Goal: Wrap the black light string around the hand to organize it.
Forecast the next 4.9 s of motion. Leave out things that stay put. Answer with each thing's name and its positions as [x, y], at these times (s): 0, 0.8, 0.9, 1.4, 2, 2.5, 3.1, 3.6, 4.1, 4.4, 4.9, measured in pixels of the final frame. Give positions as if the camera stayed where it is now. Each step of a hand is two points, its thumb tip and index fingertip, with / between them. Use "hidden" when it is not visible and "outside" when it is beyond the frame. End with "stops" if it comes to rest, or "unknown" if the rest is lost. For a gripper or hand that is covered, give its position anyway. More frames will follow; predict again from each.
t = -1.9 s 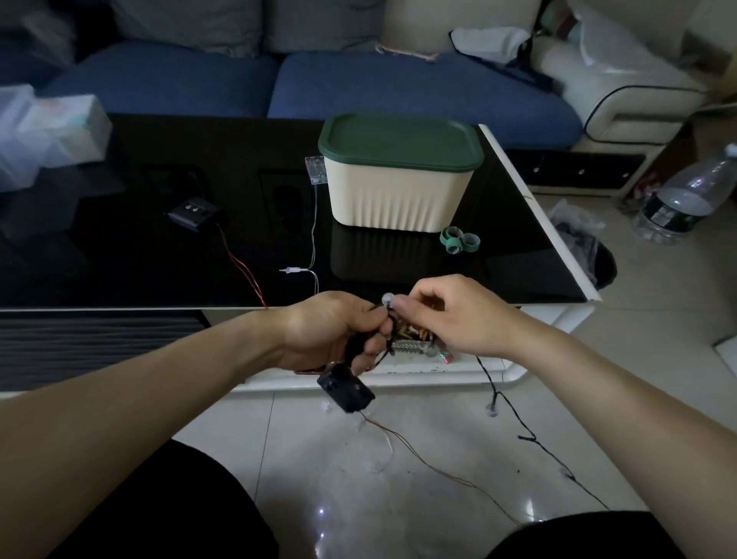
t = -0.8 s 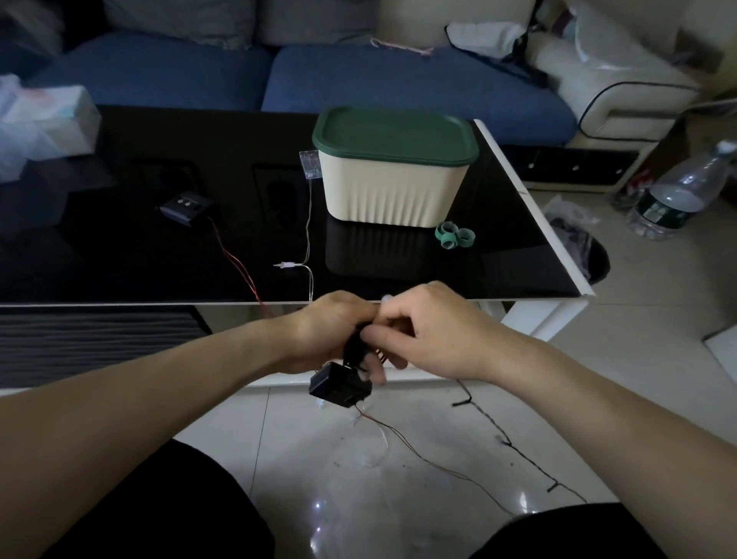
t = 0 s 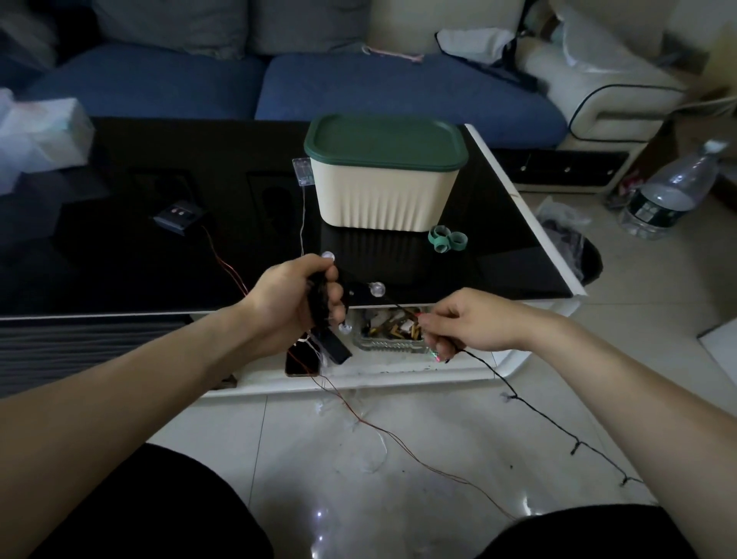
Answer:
black light string with clear bulbs and battery box: [320, 302] [350, 351] [352, 362] [350, 326] [369, 330] [371, 344] [356, 378] [322, 304] [314, 280] [309, 284] [300, 276]
left hand: [334, 261]/[334, 279] [393, 304]/[404, 360] [398, 305]/[386, 375] [365, 287]/[351, 308] [393, 297]/[418, 334] [411, 302]/[408, 343] [404, 343]/[370, 373] [346, 256]/[328, 280] [329, 230]/[341, 241] [328, 244]/[342, 267] [303, 237]/[313, 249]
right hand: [416, 319]/[431, 349] [355, 377]/[362, 375] [366, 361]/[376, 357] [395, 311]/[429, 353] [364, 360]/[391, 383] [383, 361]/[392, 371] [420, 346]/[433, 347] [444, 318]/[460, 350] [362, 352]/[358, 358] [382, 300]/[381, 313] [363, 265]/[361, 294]

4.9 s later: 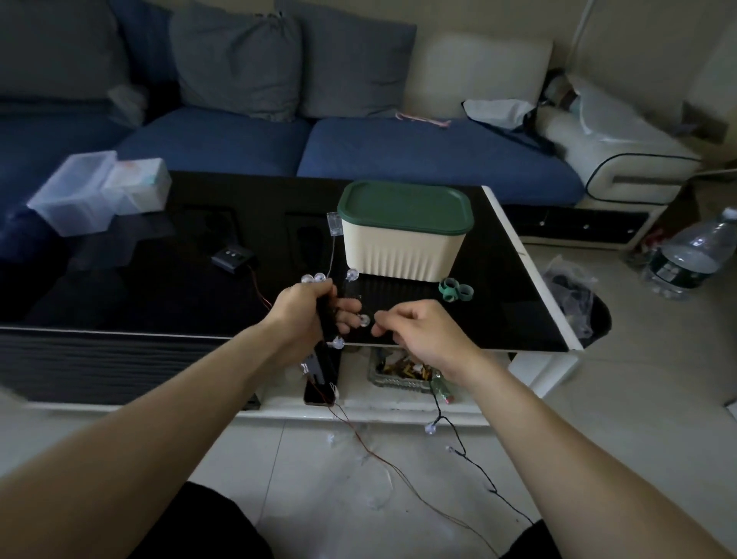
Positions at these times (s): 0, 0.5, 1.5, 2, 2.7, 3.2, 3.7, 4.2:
black light string with clear bulbs and battery box: [326, 316] [335, 316] [368, 355] [373, 353] [365, 318] [392, 327] [382, 367] [381, 362]
left hand: [331, 285]/[337, 296] [339, 284]/[362, 294] [389, 331]/[380, 356] [407, 322]/[399, 357] [375, 283]/[379, 296] [407, 328]/[397, 348] [410, 345]/[402, 379] [405, 339]/[403, 362]
right hand: [376, 310]/[373, 334] [359, 320]/[360, 347] [377, 360]/[392, 377] [413, 325]/[424, 332] [410, 322]/[402, 341] [391, 371]/[394, 387] [408, 388]/[403, 361] [405, 333]/[415, 336]

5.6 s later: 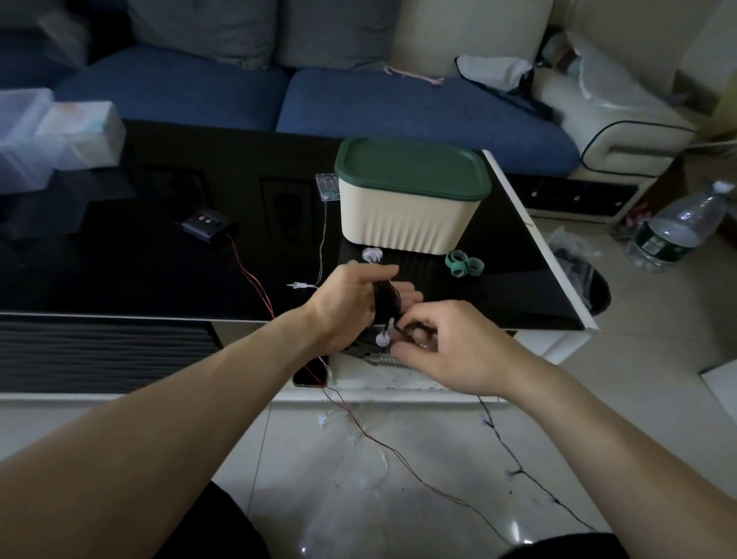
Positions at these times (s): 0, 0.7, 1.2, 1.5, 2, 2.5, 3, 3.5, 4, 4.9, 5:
black light string with clear bulbs and battery box: [385, 303] [382, 348] [374, 331] [375, 308] [371, 310] [378, 307] [387, 338] [386, 346] [374, 319] [375, 310] [378, 318]
left hand: [396, 272]/[412, 293] [426, 327]/[413, 354] [410, 314]/[414, 326] [393, 272]/[401, 286] [393, 285]/[396, 283] [392, 274]/[405, 281] [413, 312]/[407, 336] [434, 314]/[419, 358] [397, 286]/[375, 302] [396, 285]/[399, 287] [395, 294]/[402, 299]
right hand: [389, 345]/[401, 352] [428, 315]/[442, 321] [428, 303]/[434, 312] [415, 286]/[422, 316] [422, 283]/[417, 294] [390, 322]/[398, 342] [402, 367]/[407, 373] [414, 327]/[420, 322] [421, 300]/[421, 331] [396, 347]/[394, 351] [395, 352]/[403, 364]

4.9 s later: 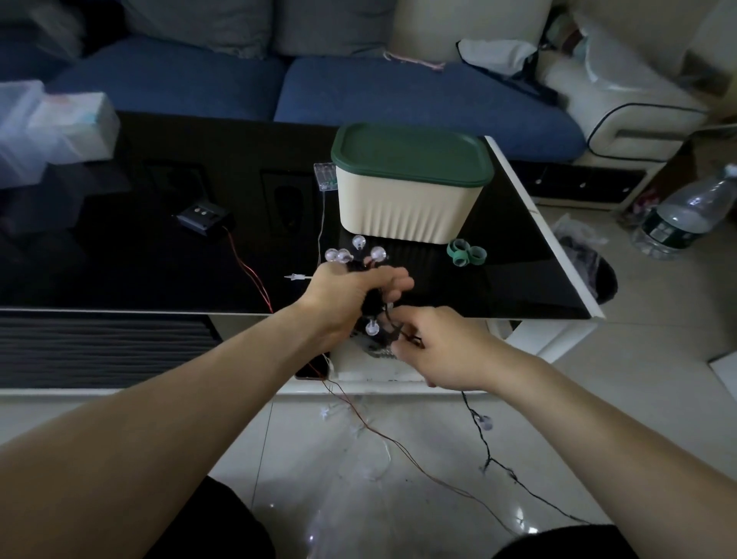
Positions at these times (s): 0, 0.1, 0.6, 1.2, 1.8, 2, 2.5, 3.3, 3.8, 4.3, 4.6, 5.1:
black light string with clear bulbs and battery box: [373, 301] [377, 309] [395, 319] [391, 313] [385, 326] [384, 334] [381, 321] [388, 302] [389, 342] [386, 347] [387, 320] [377, 316]
left hand: [395, 275]/[399, 277] [394, 284]/[401, 289] [401, 351]/[392, 359] [417, 320]/[415, 344] [409, 290]/[425, 325] [407, 302]/[412, 334] [417, 291]/[410, 314] [395, 263]/[389, 278] [414, 325]/[430, 351] [414, 333]/[427, 365] [422, 260]/[414, 313] [414, 295]/[423, 304]
right hand: [395, 338]/[393, 342] [394, 343]/[403, 356] [419, 352]/[425, 342] [420, 312]/[413, 315] [409, 300]/[403, 297] [405, 301]/[415, 297] [425, 296]/[432, 299] [391, 340]/[415, 355] [408, 346]/[434, 318] [413, 337]/[417, 312] [424, 294]/[432, 282] [406, 303]/[413, 314]

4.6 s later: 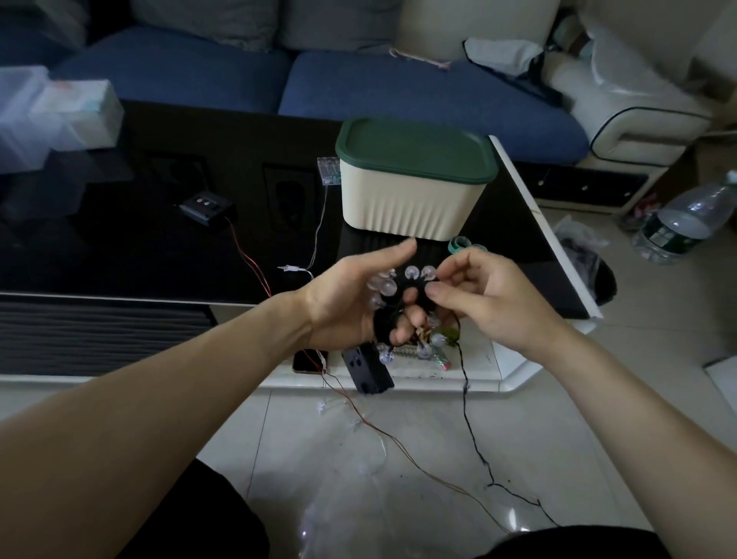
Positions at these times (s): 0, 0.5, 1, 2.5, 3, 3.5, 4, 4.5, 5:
black light string with clear bulbs and battery box: [388, 312] [378, 308] [366, 304] [362, 288] [399, 315] [401, 338] [382, 296] [378, 277] [396, 330]
left hand: [425, 253]/[415, 306] [415, 288]/[424, 298] [398, 273]/[387, 288] [379, 249]/[383, 267] [426, 290]/[435, 293] [431, 323]/[448, 346] [398, 267]/[394, 279] [369, 238]/[385, 251] [429, 306]/[438, 327]
right hand: [425, 288]/[433, 276] [407, 296]/[413, 307] [403, 314]/[400, 303] [416, 341]/[434, 355] [396, 370]/[411, 385] [422, 318]/[442, 319] [450, 308]/[452, 321] [409, 309]/[400, 296] [403, 346]/[450, 327]

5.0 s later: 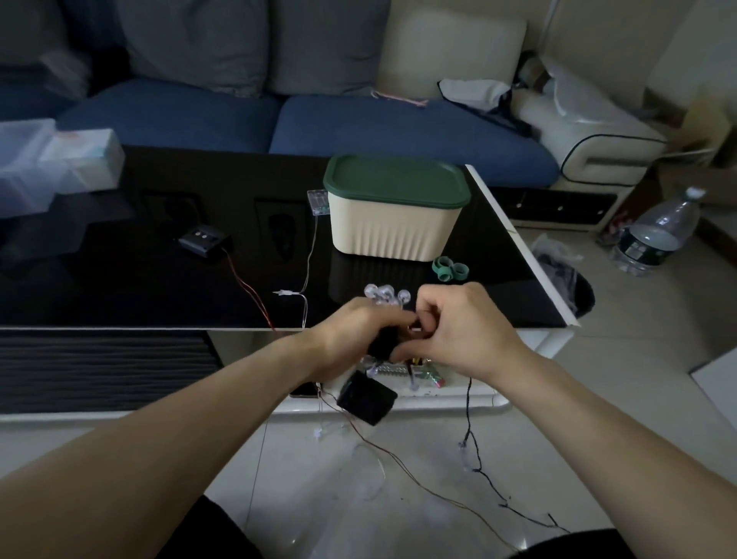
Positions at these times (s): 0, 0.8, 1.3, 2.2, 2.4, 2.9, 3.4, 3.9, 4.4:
black light string with clear bulbs and battery box: [385, 341] [383, 342] [375, 338] [358, 329] [338, 322] [336, 308] [376, 325] [376, 360] [366, 345]
left hand: [413, 318]/[422, 336] [415, 338]/[421, 347] [401, 338]/[401, 354] [386, 301]/[382, 324] [355, 281]/[355, 299] [352, 276]/[355, 281] [392, 305]/[404, 311] [416, 333]/[394, 362] [409, 328]/[381, 346]
right hand: [392, 356]/[432, 335] [415, 313]/[420, 315] [407, 326]/[412, 327] [434, 324]/[445, 338] [451, 317]/[467, 335] [429, 318]/[442, 352] [368, 386]/[391, 415] [427, 327]/[436, 335] [444, 290]/[459, 306]

